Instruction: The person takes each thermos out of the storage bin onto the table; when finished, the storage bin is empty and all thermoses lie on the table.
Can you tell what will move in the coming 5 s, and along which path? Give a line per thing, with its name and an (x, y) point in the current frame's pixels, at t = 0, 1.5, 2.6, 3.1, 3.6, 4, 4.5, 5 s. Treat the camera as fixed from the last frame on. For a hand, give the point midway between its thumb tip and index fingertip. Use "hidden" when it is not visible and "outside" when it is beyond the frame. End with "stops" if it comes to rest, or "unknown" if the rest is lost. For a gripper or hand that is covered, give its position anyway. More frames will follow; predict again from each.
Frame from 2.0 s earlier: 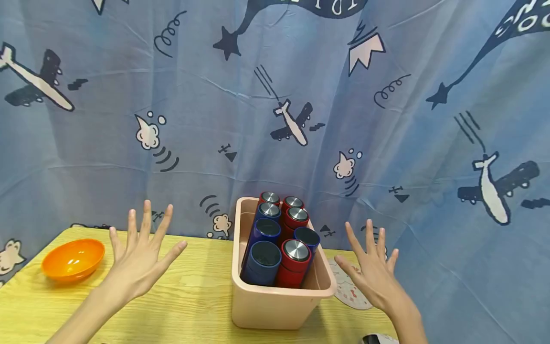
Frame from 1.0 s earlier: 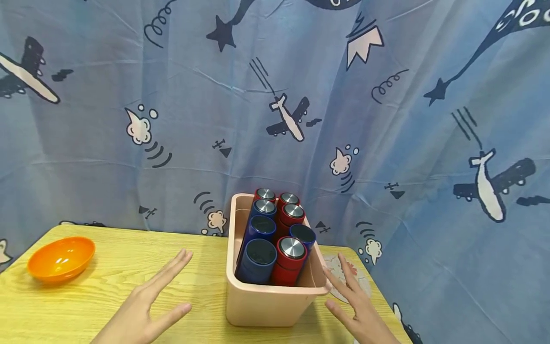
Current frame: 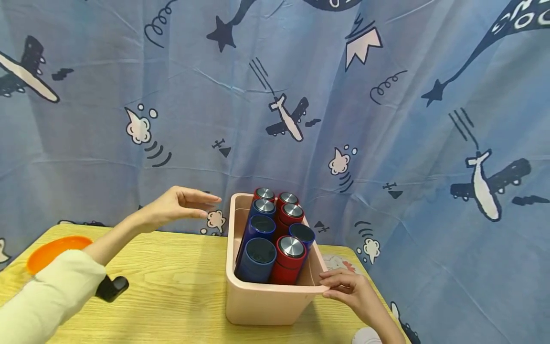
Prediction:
red thermos with steel lid: (264, 195) (264, 195) (264, 195) (264, 195) (267, 196) (267, 195) (250, 204) (251, 206)
left hand: (224, 208) (262, 195) (270, 190) (271, 194) (271, 201) (270, 199) (259, 199) (263, 201)

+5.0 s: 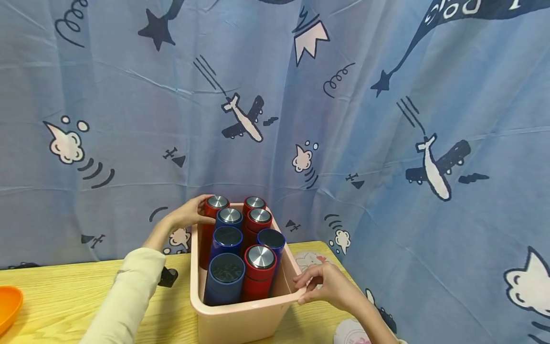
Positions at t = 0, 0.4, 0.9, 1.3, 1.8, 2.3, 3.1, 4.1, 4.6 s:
red thermos with steel lid: (212, 216) (212, 215) (209, 213) (208, 203) (203, 188) (191, 170) (155, 205) (129, 274) (139, 267)
left hand: (226, 209) (227, 208) (222, 195) (219, 181) (214, 164) (199, 143) (168, 176) (136, 242) (147, 241)

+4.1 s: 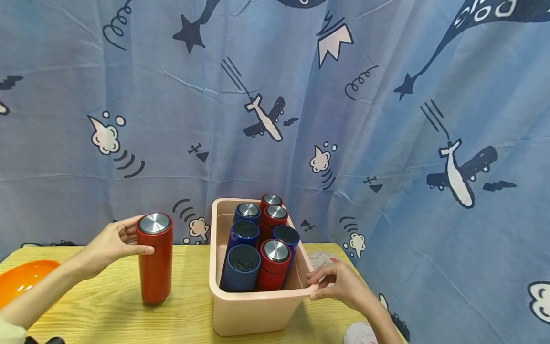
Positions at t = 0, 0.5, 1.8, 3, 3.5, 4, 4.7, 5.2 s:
red thermos with steel lid: (156, 259) (166, 250) (182, 234) (188, 230) (186, 226) (187, 227) (185, 222) (185, 222)
left hand: (163, 230) (172, 229) (189, 212) (193, 210) (192, 211) (191, 211) (161, 208) (150, 207)

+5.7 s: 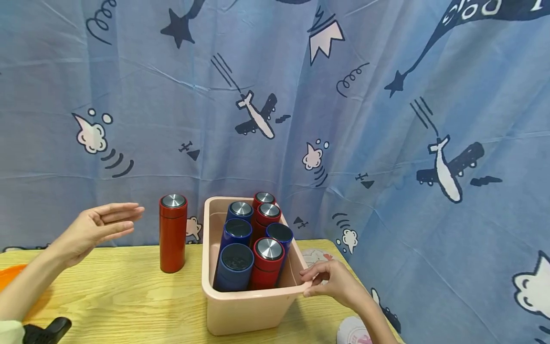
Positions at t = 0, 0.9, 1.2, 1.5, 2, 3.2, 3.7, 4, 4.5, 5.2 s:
left hand: (144, 216) (197, 238) (214, 237) (225, 222) (234, 210) (244, 215) (241, 213) stops

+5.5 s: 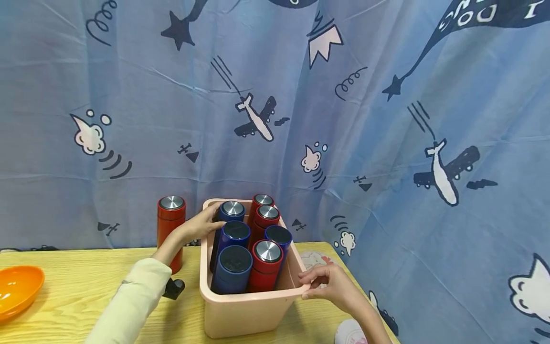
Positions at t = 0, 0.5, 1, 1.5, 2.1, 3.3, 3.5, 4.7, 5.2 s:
blue thermos with steel lid: (229, 214) (227, 214) (223, 214) (222, 214) (222, 202) (189, 210) (169, 230) (115, 259) (116, 269)
left hand: (240, 212) (241, 209) (236, 201) (236, 197) (231, 179) (195, 163) (179, 183) (124, 226) (116, 231)

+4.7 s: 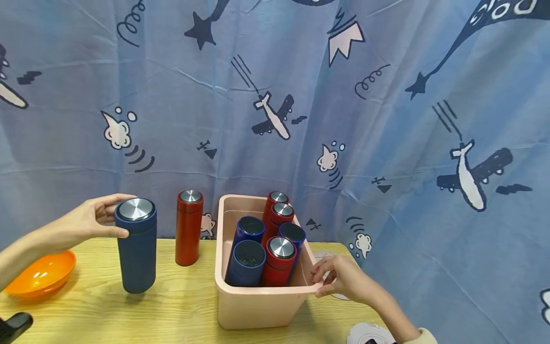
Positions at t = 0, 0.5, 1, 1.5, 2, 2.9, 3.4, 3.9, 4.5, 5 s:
blue thermos with steel lid: (137, 246) (137, 255) (138, 246) (141, 240) (142, 239) (142, 237) (143, 235) stops

